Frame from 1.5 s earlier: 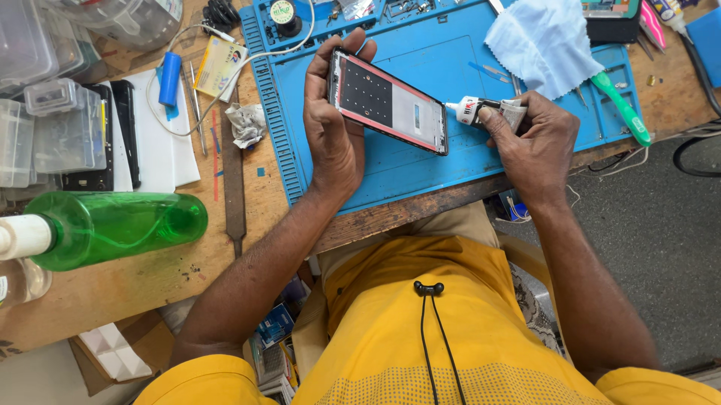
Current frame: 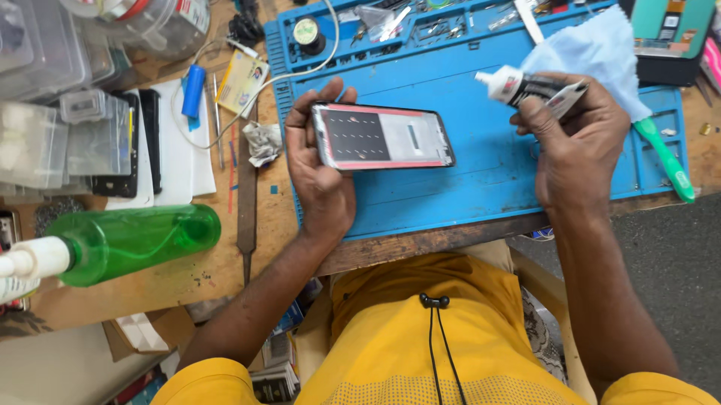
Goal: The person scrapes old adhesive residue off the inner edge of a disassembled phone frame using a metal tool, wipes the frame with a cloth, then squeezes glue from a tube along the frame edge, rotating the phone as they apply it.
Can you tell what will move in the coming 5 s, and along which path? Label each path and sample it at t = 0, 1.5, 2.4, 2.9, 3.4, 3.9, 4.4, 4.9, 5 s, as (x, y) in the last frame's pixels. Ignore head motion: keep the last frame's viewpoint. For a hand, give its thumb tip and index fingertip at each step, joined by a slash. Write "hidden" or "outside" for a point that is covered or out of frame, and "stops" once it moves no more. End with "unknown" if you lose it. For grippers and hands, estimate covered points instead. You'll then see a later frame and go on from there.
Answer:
phone frame with red strips: (384, 137) (391, 160) (393, 161) (404, 167) stops
black and white glue tube: (534, 90) (490, 121) (491, 121) (482, 131) (482, 135) (487, 139) (490, 142) stops
left hand: (331, 181)/(317, 97) (361, 226)/(332, 131) (367, 231)/(334, 132) (415, 223)/(355, 147) (418, 221)/(359, 146) (420, 219)/(361, 146) unknown
right hand: (524, 100)/(535, 86) (484, 124)/(494, 118) (484, 124)/(495, 118) (476, 134)/(490, 128) (476, 140)/(490, 134) (482, 144)/(494, 139) (483, 145)/(496, 140) (487, 145)/(499, 142) (489, 144)/(501, 141)

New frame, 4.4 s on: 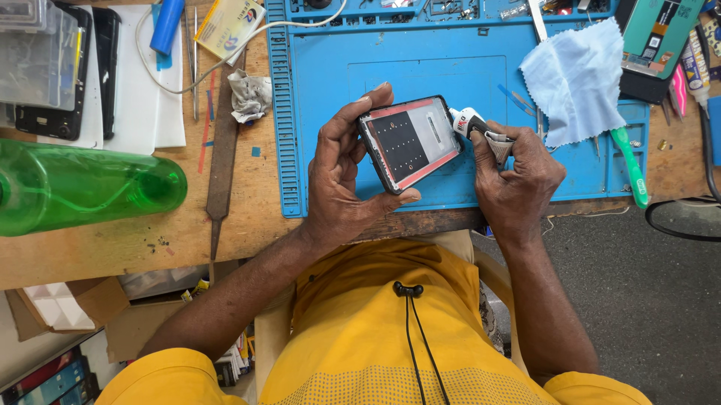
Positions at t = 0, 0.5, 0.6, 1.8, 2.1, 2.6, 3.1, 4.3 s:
phone frame with red strips: (410, 143) (411, 143) (411, 143) (412, 145) (412, 145) (413, 146) (421, 155) (402, 135)
black and white glue tube: (481, 130) (484, 131) (486, 131) (489, 139) (492, 144) (496, 154) (502, 165) (575, 184)
right hand: (474, 133)/(488, 130) (478, 133)/(489, 132) (480, 133)/(492, 131) (485, 143)/(496, 140) (487, 146)/(499, 146) (491, 156)/(503, 154) (496, 169)/(510, 166) (573, 186)/(575, 188)

